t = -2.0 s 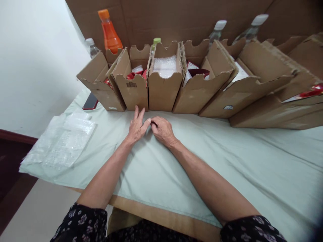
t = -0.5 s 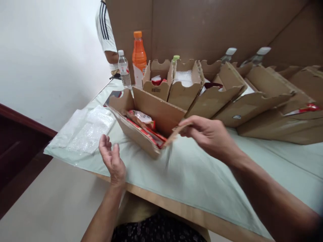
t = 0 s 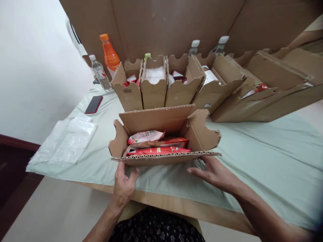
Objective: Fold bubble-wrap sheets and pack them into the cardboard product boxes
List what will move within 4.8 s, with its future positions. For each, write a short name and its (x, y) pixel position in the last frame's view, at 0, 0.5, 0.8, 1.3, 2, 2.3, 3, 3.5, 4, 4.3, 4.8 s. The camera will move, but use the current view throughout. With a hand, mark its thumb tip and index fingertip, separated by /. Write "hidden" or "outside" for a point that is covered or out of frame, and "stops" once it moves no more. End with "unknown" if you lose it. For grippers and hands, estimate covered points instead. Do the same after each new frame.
open cardboard box with snack packets: (163, 138) (165, 111) (166, 110) (162, 111) stops
bubble-wrap sheet: (82, 126) (82, 126) (82, 126) (82, 128) (146, 147) (149, 163) (177, 156) (179, 158) (166, 154) (166, 154) (167, 149)
left hand: (134, 165)/(129, 153) (138, 132)/(137, 124) (145, 162)/(144, 148) (86, 136)/(83, 133) (140, 163)/(144, 163) (173, 178)/(177, 180) (144, 163)/(141, 149) (131, 156)/(133, 148) (131, 154)/(132, 147) (130, 151)/(132, 151) (121, 145)/(119, 141)
right hand: (188, 165)/(187, 155) (180, 139)/(179, 131) (176, 139)/(180, 136) (178, 137)/(181, 135) (179, 156)/(179, 137) (170, 175)/(163, 154) (196, 152)/(192, 148) (219, 170)/(219, 168) (201, 147)/(195, 139) (200, 145)/(196, 145) (212, 145)/(211, 146)

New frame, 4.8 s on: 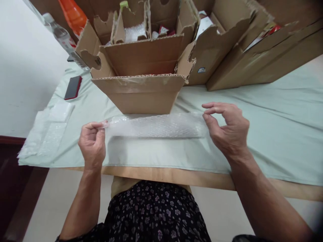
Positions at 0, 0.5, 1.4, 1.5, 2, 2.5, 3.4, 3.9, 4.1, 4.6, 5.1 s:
bubble-wrap sheet: (156, 126) (155, 145) (152, 144) (150, 146) (153, 144) (149, 148) (153, 138) (157, 139) (155, 139) (139, 152) (138, 165)
left hand: (104, 127)/(100, 124) (99, 154)/(104, 144) (120, 135)/(119, 126) (134, 137)/(136, 127) (121, 149)/(118, 134) (136, 171)/(135, 150) (113, 140)/(112, 141) (116, 139)/(111, 135) (117, 140)/(112, 142) (104, 125)/(105, 119) (122, 120)/(127, 113)
right hand: (204, 114)/(203, 116) (204, 152)/(198, 149) (183, 133)/(182, 124) (166, 136)/(160, 127) (197, 144)/(193, 131) (201, 154)/(191, 150) (203, 159)/(203, 135) (197, 138)/(203, 129) (192, 134)/(199, 133) (169, 175)/(171, 147) (161, 214)/(153, 195)

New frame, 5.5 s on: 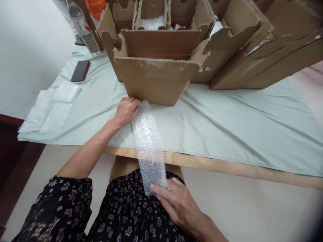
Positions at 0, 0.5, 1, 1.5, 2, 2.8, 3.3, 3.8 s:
bubble-wrap sheet: (150, 148) (145, 148) (141, 129) (143, 126) (141, 130) (143, 129) (141, 125) (145, 140)
left hand: (135, 107)/(141, 105) (141, 139)/(146, 139) (129, 142)/(132, 126) (135, 143)/(137, 136) (134, 149)/(138, 142) (132, 138)/(133, 132) (128, 129)/(123, 119) (145, 141)/(136, 120)
right hand: (161, 193)/(149, 185) (145, 223)/(134, 199) (148, 146)/(151, 119) (146, 147)/(143, 134) (149, 145)/(144, 142) (151, 137)/(148, 129) (147, 131)/(142, 126) (147, 143)/(146, 126)

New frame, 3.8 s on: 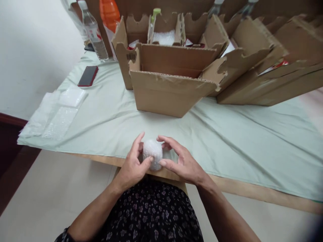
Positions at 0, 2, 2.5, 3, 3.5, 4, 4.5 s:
open cardboard box with snack packets: (173, 81) (173, 81) (173, 81) (179, 105) (183, 113) (156, 110) (90, 97)
bubble-wrap sheet: (152, 154) (182, 84) (186, 81) (191, 103) (196, 109) (171, 104) hidden
left hand: (152, 155)/(144, 132) (148, 108)/(135, 86) (148, 97)/(143, 84) (138, 126)/(134, 114) (138, 130)/(133, 115) (123, 134)/(113, 120) (113, 137)/(88, 124)
right hand: (156, 159)/(154, 140) (174, 66)/(188, 75) (184, 113)/(190, 94) (208, 127)/(198, 110) (216, 135)/(204, 121) (195, 126)/(182, 114) (113, 71)/(112, 70)

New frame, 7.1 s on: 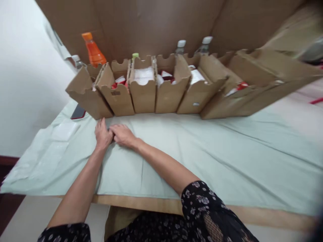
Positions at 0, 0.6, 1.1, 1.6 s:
left hand: (111, 128)/(105, 117) (155, 162)/(160, 156) (164, 152)/(167, 146) (165, 151)/(167, 146)
right hand: (114, 135)/(109, 132) (190, 177)/(182, 173) (225, 118)/(221, 115) (199, 116)/(195, 108)

